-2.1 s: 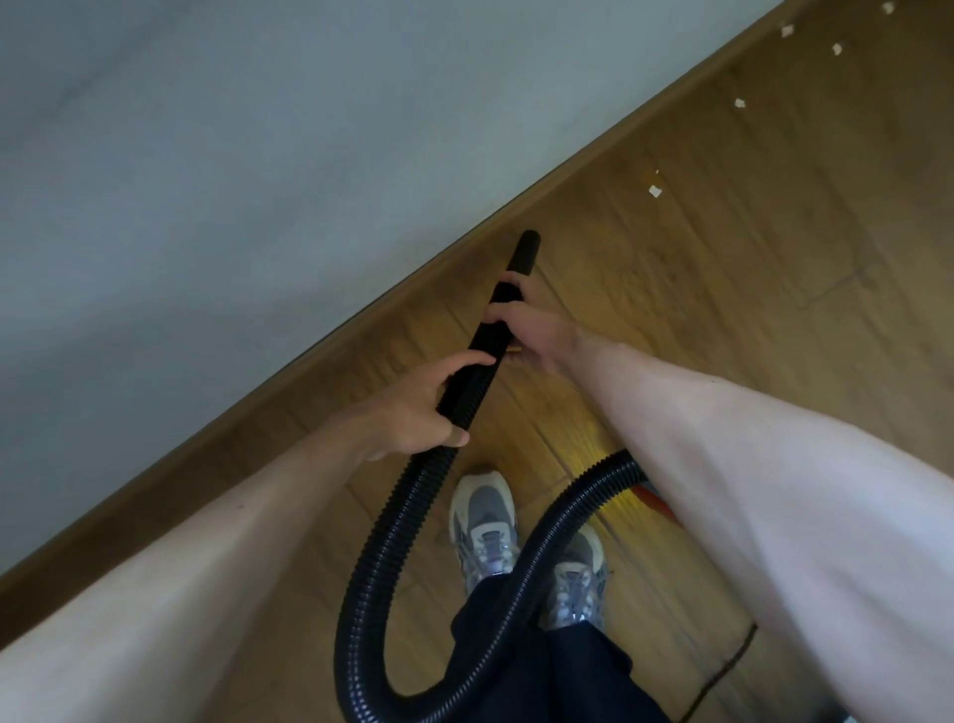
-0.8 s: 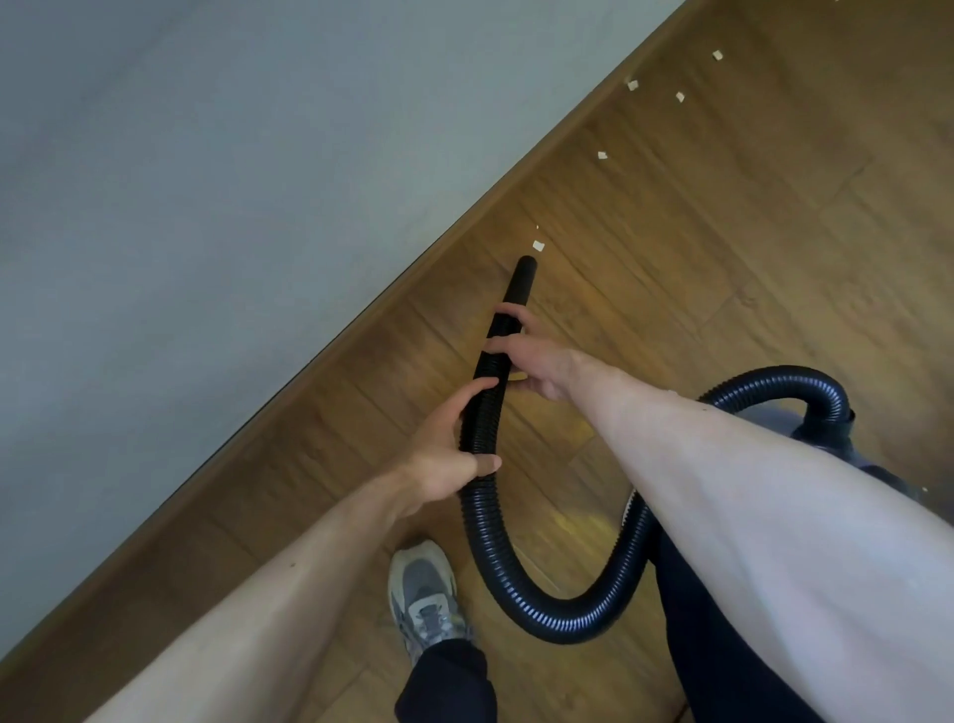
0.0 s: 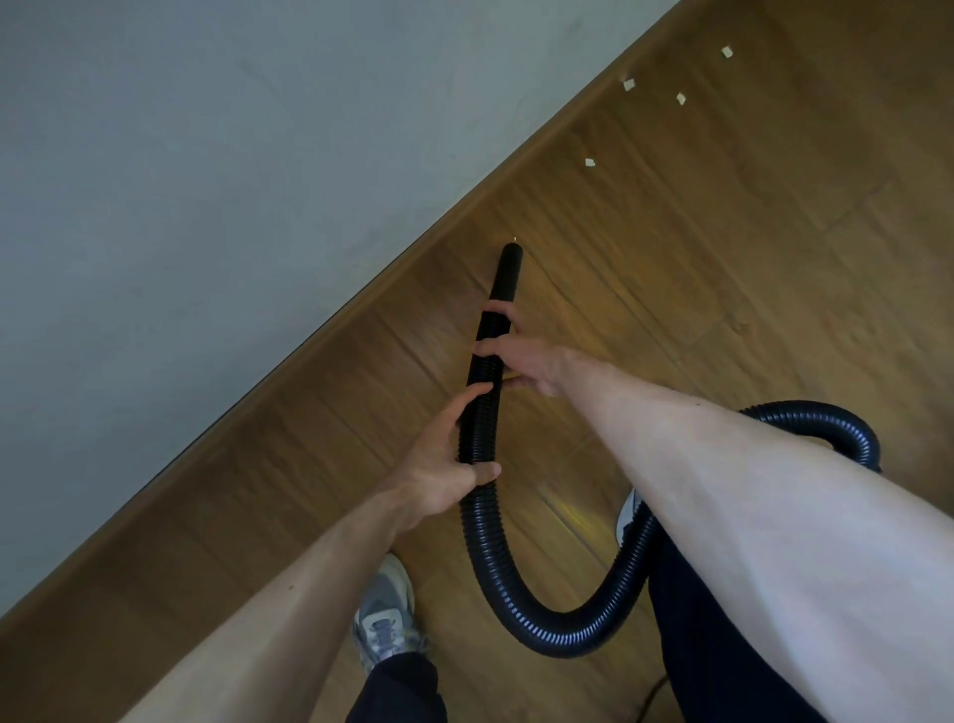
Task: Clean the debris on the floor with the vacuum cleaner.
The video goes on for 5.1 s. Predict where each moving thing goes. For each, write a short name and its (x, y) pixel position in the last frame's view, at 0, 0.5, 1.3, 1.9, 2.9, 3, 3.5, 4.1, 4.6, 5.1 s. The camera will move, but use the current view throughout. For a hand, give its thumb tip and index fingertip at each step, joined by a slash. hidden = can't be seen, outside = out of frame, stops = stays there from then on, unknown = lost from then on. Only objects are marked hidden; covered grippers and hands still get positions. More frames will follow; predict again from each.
black vacuum hose with nozzle: (477, 459) (504, 441) (590, 364) (641, 287) (700, 251) (707, 242) (720, 196) (720, 142) (758, 101) (815, 74)
left hand: (503, 465)/(495, 380) (533, 439)/(526, 355) (626, 354)/(620, 282) (680, 275)/(676, 202) (756, 237)/(761, 165) (764, 225)/(771, 154) (782, 175)/(793, 111) (779, 121)/(798, 61) (822, 79)/(837, 17) (882, 49)/outside
right hand: (471, 355)/(477, 307) (500, 326)/(497, 284) (592, 256)/(580, 217) (644, 186)/(626, 148) (712, 159)/(695, 126) (720, 148)/(703, 117) (742, 117)/(728, 86) (751, 72)/(739, 47) (783, 32)/(768, 8) (832, 4)/outside

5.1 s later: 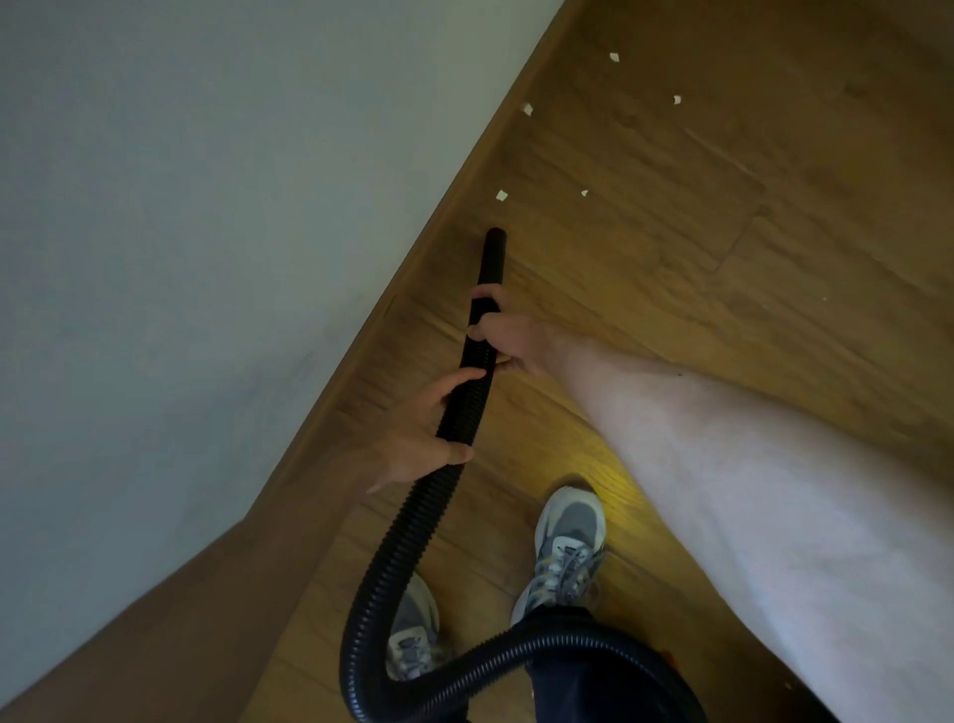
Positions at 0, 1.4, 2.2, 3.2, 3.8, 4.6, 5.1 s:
black vacuum hose with nozzle: (452, 444) (507, 355) (584, 317) (569, 247) (635, 189) (717, 206) (757, 175)
left hand: (477, 451)/(488, 369) (538, 357)/(554, 285) (627, 310)/(623, 234) (612, 234)/(596, 160) (680, 173)/(669, 93) (776, 190)/(761, 119) (829, 156)/(811, 80)
right hand: (476, 335)/(465, 296) (540, 265)/(532, 229) (591, 222)/(573, 189) (555, 164)/(531, 135) (627, 106)/(606, 82) (696, 129)/(684, 104) (740, 98)/(727, 78)

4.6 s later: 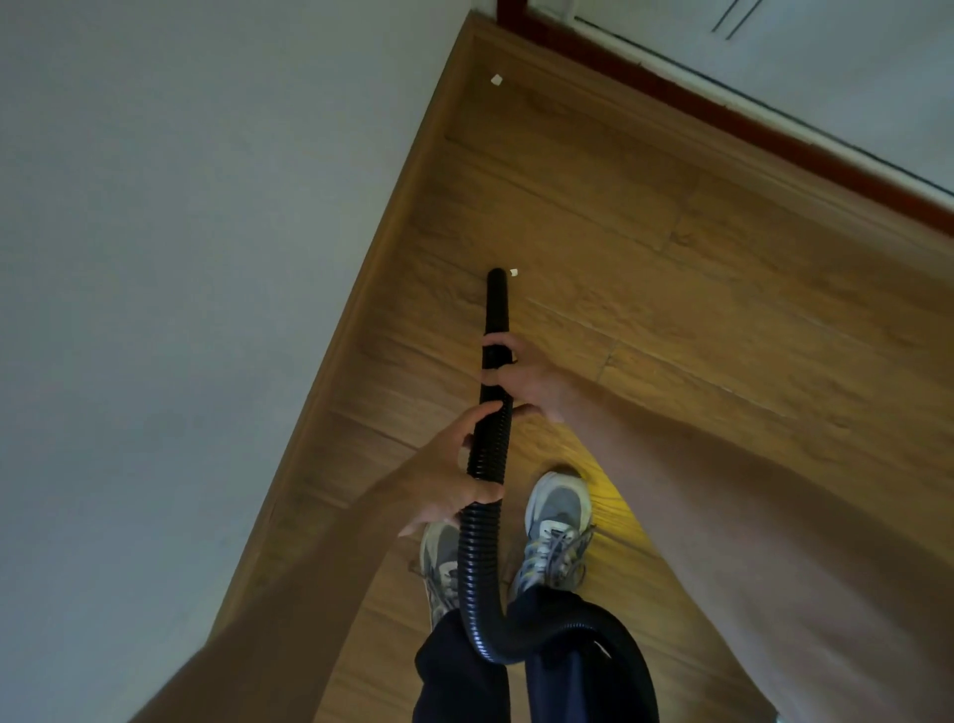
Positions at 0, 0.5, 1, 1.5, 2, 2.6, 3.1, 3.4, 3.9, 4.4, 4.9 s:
black vacuum hose with nozzle: (484, 477) (511, 452) (524, 371) (506, 313) (490, 281) (488, 263) (547, 308) (686, 367) outside outside outside
left hand: (507, 494)/(509, 402) (543, 467)/(541, 372) (546, 378)/(540, 289) (524, 320)/(522, 235) (508, 284)/(502, 200) (505, 268)/(505, 186) (567, 324)/(614, 239) (707, 397)/(793, 320) outside outside outside
right hand: (480, 377)/(478, 340) (511, 350)/(509, 316) (510, 271)/(504, 234) (494, 214)/(485, 183) (480, 182)/(471, 151) (483, 167)/(473, 134) (589, 204)/(596, 172) (762, 255)/(789, 212) outside outside outside

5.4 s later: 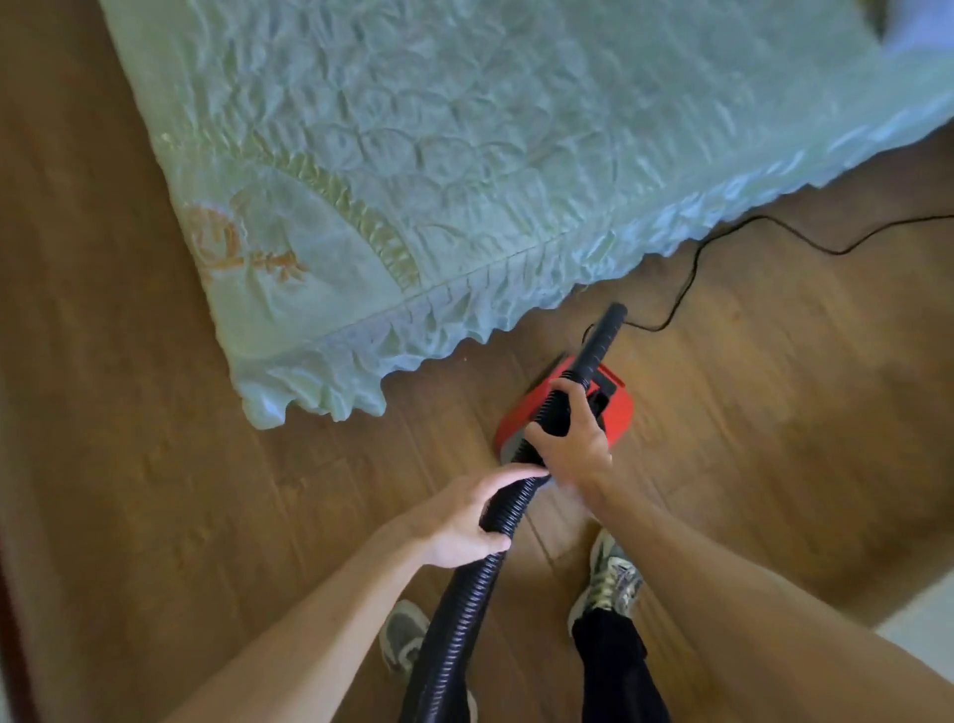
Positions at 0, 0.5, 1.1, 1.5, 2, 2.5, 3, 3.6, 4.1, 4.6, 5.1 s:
black vacuum hose with nozzle: (498, 525) (654, 506) (680, 500) (642, 506) (623, 507) (622, 499) (641, 515) (697, 522) (719, 529) (708, 555) (736, 538)
left hand: (506, 535)/(549, 468) (665, 519)/(703, 470) (698, 504)/(751, 462) (661, 508)/(685, 469) (641, 502)/(661, 468) (639, 491)/(660, 456) (665, 505)/(684, 472) (725, 510)/(741, 480) (743, 527)/(735, 493) (718, 553)/(722, 521) (706, 481)/(668, 462)
right hand: (533, 425)/(547, 383) (660, 435)/(668, 407) (699, 453)/(697, 428) (660, 450)/(658, 429) (608, 426)/(603, 376) (627, 424)/(617, 382) (661, 460)/(657, 442) (710, 470)/(695, 448) (725, 485)/(707, 458) (710, 505)/(697, 477) (729, 477)/(718, 457)

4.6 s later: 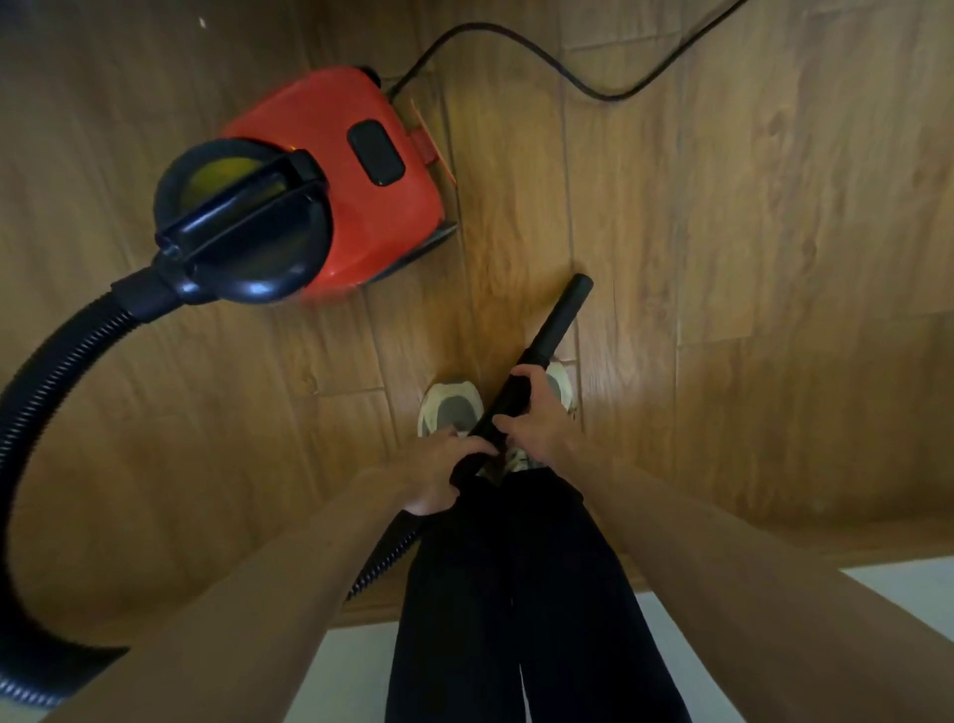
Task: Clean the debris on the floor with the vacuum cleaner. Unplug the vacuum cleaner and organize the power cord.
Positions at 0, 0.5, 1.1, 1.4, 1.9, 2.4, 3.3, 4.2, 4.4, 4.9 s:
black vacuum hose with nozzle: (465, 474) (482, 483) hidden hidden hidden hidden hidden hidden hidden hidden
left hand: (454, 487)/(497, 446) (457, 398)/(435, 341) unknown
right hand: (495, 420)/(510, 373) (522, 399)/(539, 360) unknown

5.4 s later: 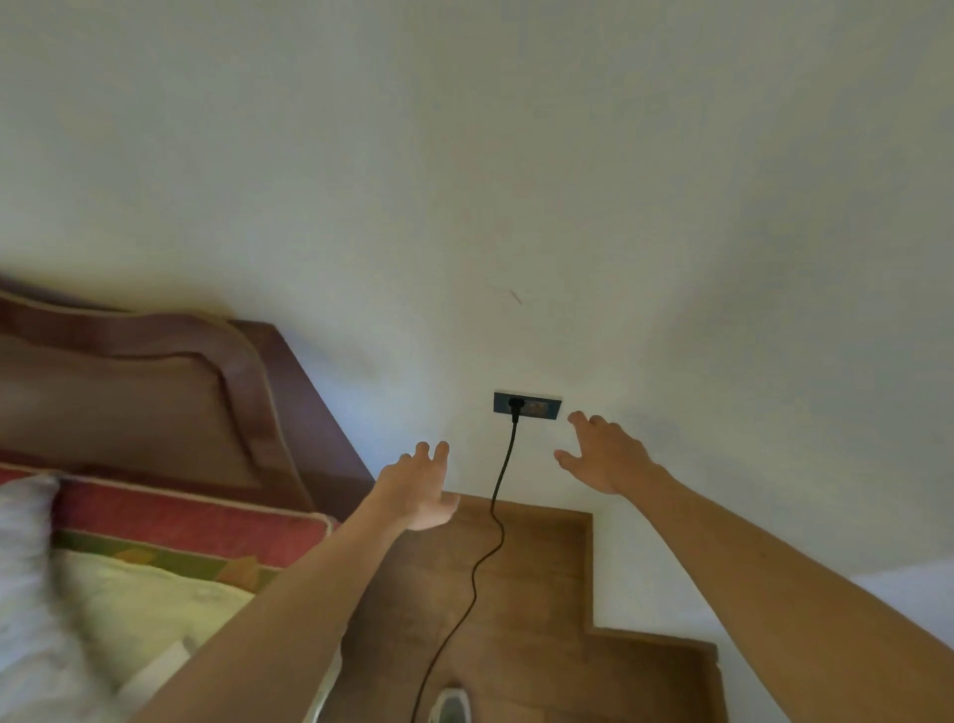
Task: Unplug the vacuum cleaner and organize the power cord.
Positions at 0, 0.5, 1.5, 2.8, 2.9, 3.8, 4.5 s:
black power cord with plug: (477, 564) (477, 564) (534, 538) (525, 529) (524, 529) (519, 597) (487, 542)
left hand: (458, 492)/(447, 441) (499, 493)/(494, 468) (499, 513)/(503, 510) (498, 516)/(502, 513) (497, 516)/(501, 513) (483, 597)/(486, 593) (452, 586)/(453, 582)
right hand: (554, 447)/(572, 413) (508, 410)/(525, 408) (510, 406)/(517, 414) (512, 409)/(516, 416) (511, 409)/(515, 416) (498, 481)/(503, 489) (439, 453)/(448, 459)

